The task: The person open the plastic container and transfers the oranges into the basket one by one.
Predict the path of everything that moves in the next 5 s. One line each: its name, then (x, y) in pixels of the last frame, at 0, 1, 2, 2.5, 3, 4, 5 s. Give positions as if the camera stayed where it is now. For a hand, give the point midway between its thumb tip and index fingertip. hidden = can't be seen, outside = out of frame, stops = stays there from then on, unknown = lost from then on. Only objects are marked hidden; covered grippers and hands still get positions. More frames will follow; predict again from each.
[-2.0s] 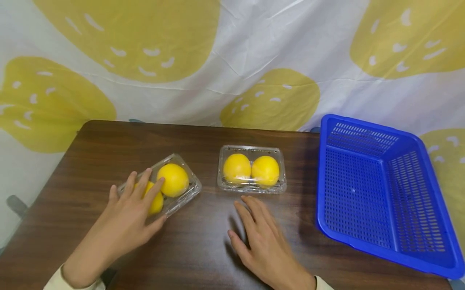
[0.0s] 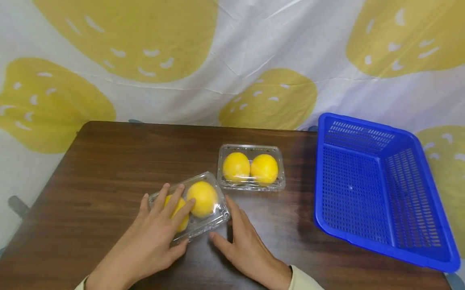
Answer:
clear plastic clamshell container: (189, 208) (197, 206) (198, 207) (198, 207) (197, 208) (199, 206) (192, 193)
right hand: (222, 209) (227, 204) (227, 203) (227, 205) (227, 204) (231, 202) (231, 203)

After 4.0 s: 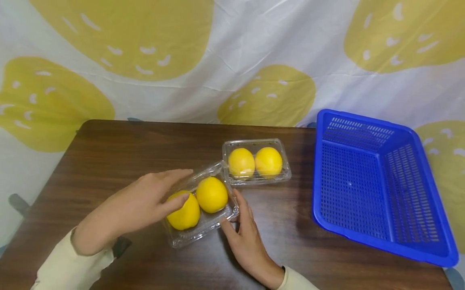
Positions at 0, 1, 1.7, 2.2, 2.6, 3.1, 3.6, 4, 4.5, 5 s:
clear plastic clamshell container: (198, 203) (190, 190) (188, 187) stops
left hand: (196, 181) (157, 150) (152, 153) (159, 169) (159, 180) (161, 189) (165, 198) (165, 203) (166, 211) (168, 217)

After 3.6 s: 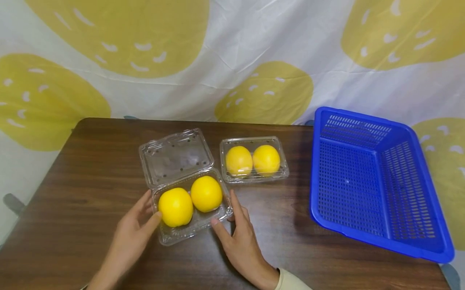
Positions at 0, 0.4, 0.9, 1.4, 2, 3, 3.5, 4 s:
left hand: (163, 197) (163, 201) (164, 209) (166, 215) (168, 213) stops
right hand: (225, 201) (225, 200) (225, 200) (225, 200) (220, 198) (185, 207) (180, 204) (181, 204)

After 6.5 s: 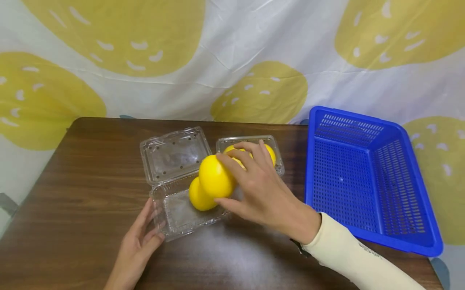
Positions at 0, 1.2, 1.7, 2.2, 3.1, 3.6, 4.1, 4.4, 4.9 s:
orange: (217, 176) (260, 160) (283, 144) (301, 140) (327, 138) (374, 212) stops
right hand: (221, 178) (264, 161) (286, 147) (302, 142) (325, 141) (329, 145) (328, 144) (323, 145) (312, 146)

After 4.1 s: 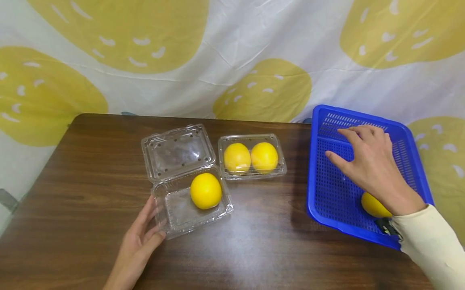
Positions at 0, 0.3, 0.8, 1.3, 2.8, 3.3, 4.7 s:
right hand: (331, 144) (326, 145) (315, 145) (295, 149) (238, 172) (220, 181) (204, 190)

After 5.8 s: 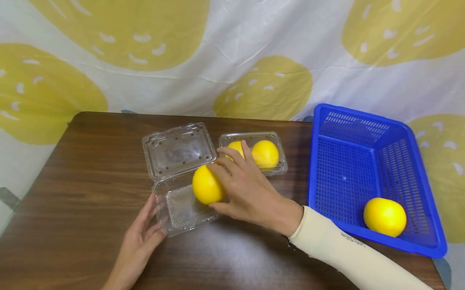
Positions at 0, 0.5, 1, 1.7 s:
orange: (211, 184) (226, 176) (242, 163) (263, 146)
right hand: (214, 183) (229, 176) (244, 166) (266, 147)

